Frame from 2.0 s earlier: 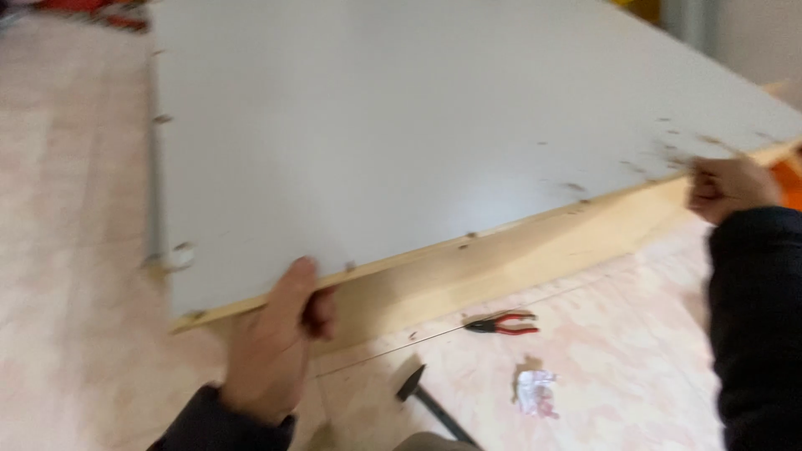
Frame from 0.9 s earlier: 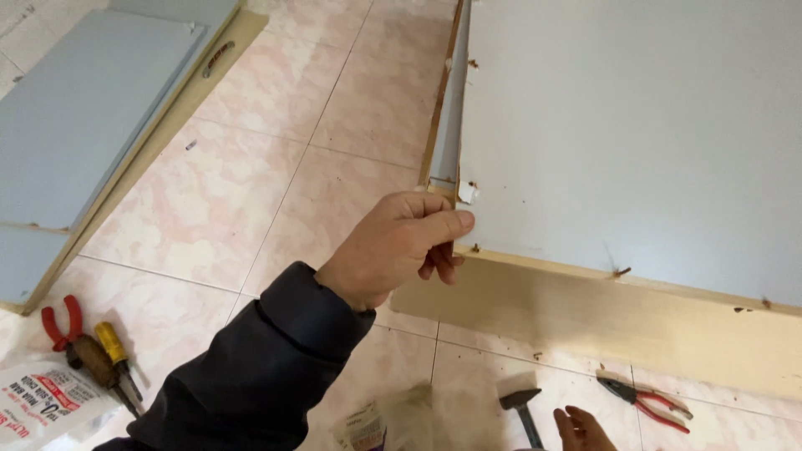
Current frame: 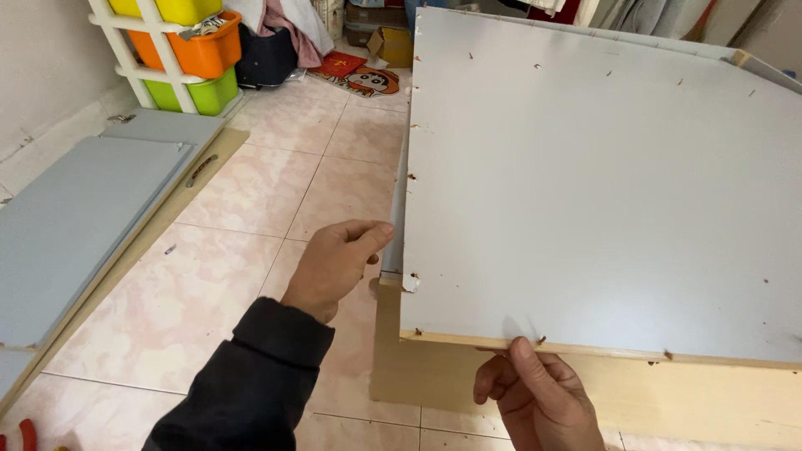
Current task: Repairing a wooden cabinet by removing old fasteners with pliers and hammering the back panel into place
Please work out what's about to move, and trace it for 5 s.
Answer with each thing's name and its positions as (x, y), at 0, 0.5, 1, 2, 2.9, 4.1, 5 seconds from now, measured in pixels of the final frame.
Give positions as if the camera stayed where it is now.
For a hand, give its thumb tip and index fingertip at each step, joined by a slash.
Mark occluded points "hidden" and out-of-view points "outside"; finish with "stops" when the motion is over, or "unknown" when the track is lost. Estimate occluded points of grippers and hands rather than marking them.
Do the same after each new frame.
large grey wooden back panel: (595, 194) (634, 196) (573, 210) (614, 260) (596, 261) (551, 263) (542, 267)
dark cross-peen hammer: outside outside outside outside outside (609, 335) (675, 340)
left hand: (387, 231)/(394, 236) (398, 223)/(396, 227) (391, 220)/(391, 229) (539, 333)/(546, 360) (514, 321)/(523, 337) (497, 321)/(501, 364) (503, 321)/(503, 368)
right hand: (526, 345)/(499, 366) (508, 328)/(475, 349) (504, 333)/(481, 353) outside outside/(712, 447) (655, 373)/(656, 345) (680, 392)/(686, 349)

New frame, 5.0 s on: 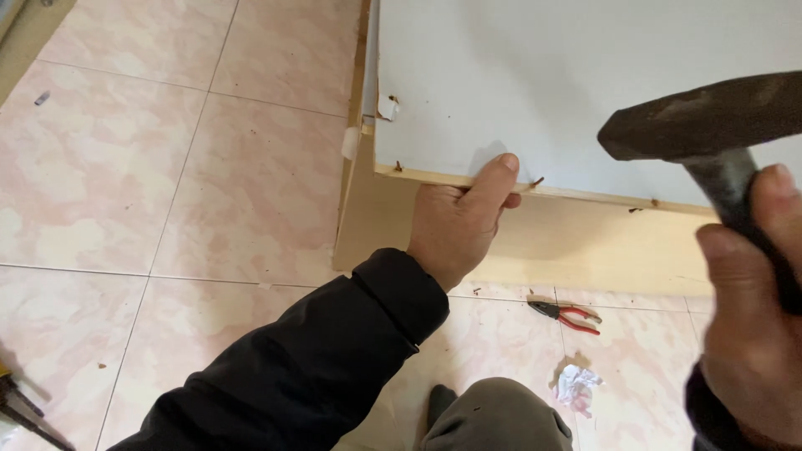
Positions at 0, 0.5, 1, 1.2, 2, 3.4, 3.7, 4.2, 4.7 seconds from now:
large grey wooden back panel: (576, 90) (566, 93) (566, 98) (571, 96) (575, 101) (572, 96) (568, 97) (598, 92) (606, 88)
dark cross-peen hammer: (724, 175) (709, 161) (694, 145) (710, 149) (608, 184) (639, 169) (670, 143) (617, 158) (606, 159)

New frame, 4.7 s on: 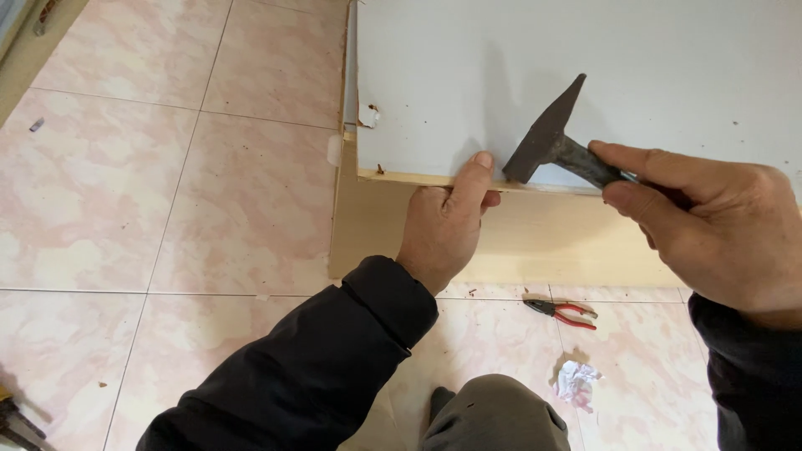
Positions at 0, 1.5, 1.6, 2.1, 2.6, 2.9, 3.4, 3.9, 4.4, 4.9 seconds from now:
large grey wooden back panel: (570, 90) (514, 75) (520, 76) (529, 81) (521, 50) (511, 43) (493, 27) (504, 38) (492, 33) (498, 46)
dark cross-peen hammer: (576, 157) (644, 166) (598, 181) (626, 153) (606, 150) (534, 127) (482, 120) (499, 95) (483, 109) (540, 63)
left hand: (482, 162)/(478, 224) (486, 157)/(493, 212) (485, 156)/(490, 212) (474, 154)/(484, 200) (500, 199)/(509, 194) (418, 202)/(438, 208) (339, 138)/(349, 190) (354, 143)/(368, 185) (352, 144)/(365, 185) (363, 158)/(364, 192)
right hand: (622, 196)/(605, 151) (640, 216)/(654, 171) (624, 219)/(635, 178) (621, 203)/(644, 152) (605, 201)/(628, 141) (554, 179)/(559, 119) (514, 169)/(504, 122) (532, 156)/(525, 101) (515, 158)/(500, 106) (551, 136)/(551, 73)

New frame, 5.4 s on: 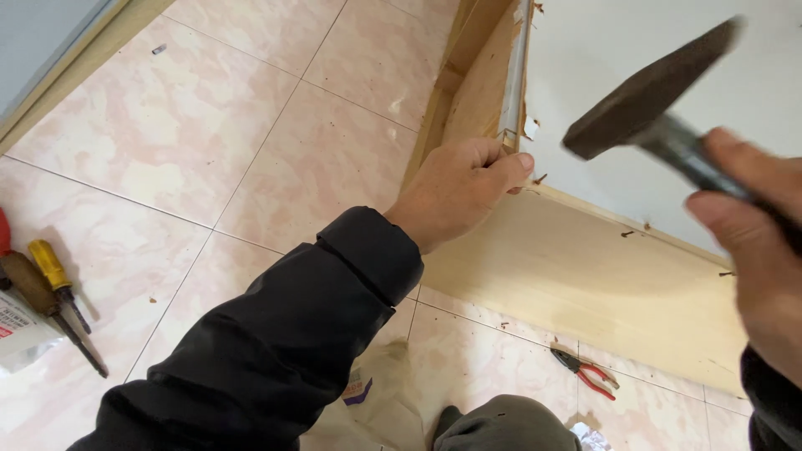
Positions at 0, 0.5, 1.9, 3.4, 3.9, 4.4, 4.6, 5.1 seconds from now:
large grey wooden back panel: (670, 103) (666, 102) (664, 110) (638, 171) (719, 155) (719, 155) (719, 155) (746, 156)
dark cross-peen hammer: (674, 142) (635, 164) (691, 217) (528, 353) stops
red-handled combination pliers: (583, 368) (583, 368) (583, 368) (583, 368) (579, 371) (551, 386) (545, 379) (579, 331)
left hand: (520, 164)/(510, 194) (519, 164)/(513, 192) (528, 163)/(518, 196) (516, 161)/(506, 150) (476, 157)/(474, 151) (543, 251)/(528, 227) (618, 227)/(617, 212) (630, 211)/(625, 213)
right hand: (699, 202)/(710, 152) (669, 209)/(682, 162) (686, 264)/(714, 214) (551, 377)/(568, 360) (581, 387)/(588, 366) (545, 397)/(559, 391) (545, 390)/(544, 392) (575, 375)/(574, 382)

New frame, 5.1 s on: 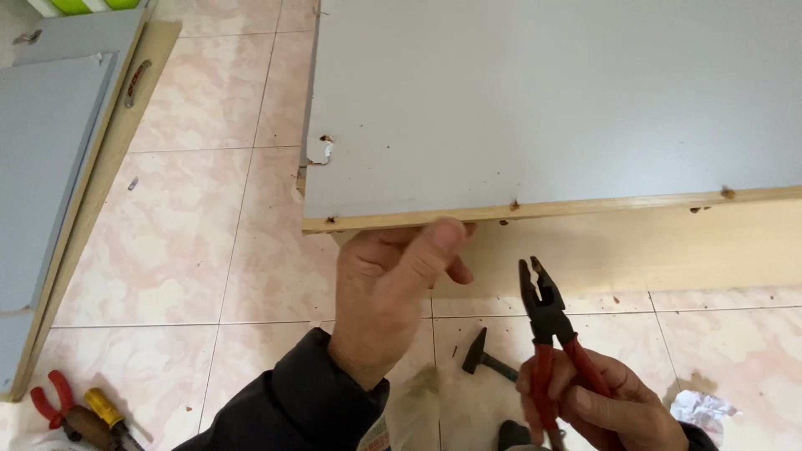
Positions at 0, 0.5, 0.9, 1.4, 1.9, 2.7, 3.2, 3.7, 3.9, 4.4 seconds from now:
large grey wooden back panel: (551, 103) (569, 96) (563, 95) (561, 98) (574, 99) (592, 91) (593, 86) (593, 83) (587, 78) (598, 86)
red-handled combination pliers: (553, 338) (527, 312) (517, 307) (504, 298) (541, 342) (662, 316) (654, 302) (606, 315) (594, 320) (595, 372)
small rusty nail: (504, 223) (504, 223) (507, 224) (510, 224) (520, 274) hidden hidden hidden hidden hidden
small rusty nail: (695, 209) (695, 209) (695, 209) (695, 209) (695, 209) (695, 209) (672, 209) (621, 233) (604, 242) hidden
left hand: (453, 237)/(465, 231) (471, 195)/(483, 222) (471, 195)/(493, 216) (474, 190)/(494, 221) (531, 205)/(527, 239) (639, 180)/(645, 210) (626, 182)/(634, 214) (628, 181)/(640, 214) (638, 176)/(649, 209) (770, 201)/(734, 233)
right hand: (570, 394)/(568, 405) (554, 375)/(520, 372) (529, 358)/(513, 365) (491, 330)/(481, 337) (534, 367)/(521, 367) (644, 373)/(623, 368) (637, 340)/(624, 365) (618, 343)/(593, 365) (586, 346)/(571, 362) (593, 380)/(570, 386)

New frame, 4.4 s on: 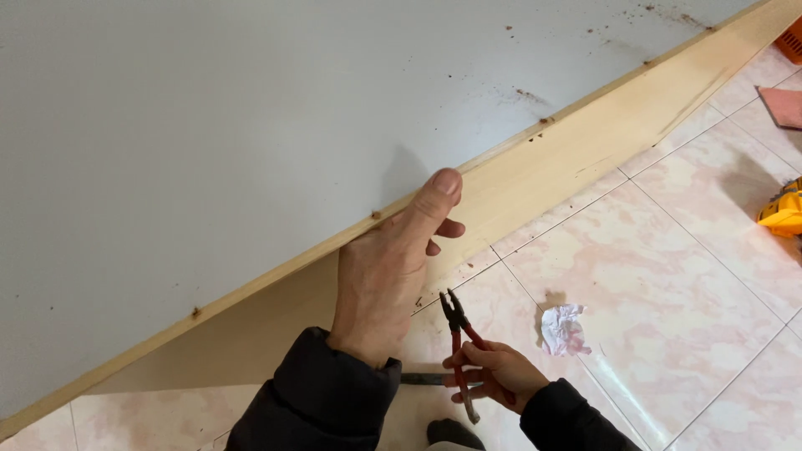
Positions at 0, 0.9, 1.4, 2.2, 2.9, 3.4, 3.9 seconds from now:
large grey wooden back panel: (263, 132) (292, 106) (312, 99) (362, 62) (383, 43) (390, 36) (392, 38)
red-handled combination pliers: (464, 338) (500, 233) (501, 231) (536, 259) (626, 120) (624, 124) (609, 130)
left hand: (443, 187)/(460, 207) (458, 157)/(482, 180) (458, 158)/(479, 173) (458, 142)/(471, 158) (431, 150)/(452, 165) (428, 152)/(450, 164) (424, 154)/(447, 165)
right hand: (469, 343)/(455, 357) (507, 259)/(495, 279) (489, 253)/(484, 271) (534, 282)/(522, 292) (642, 133)/(617, 155) (636, 133)/(605, 133) (621, 136)/(595, 138)

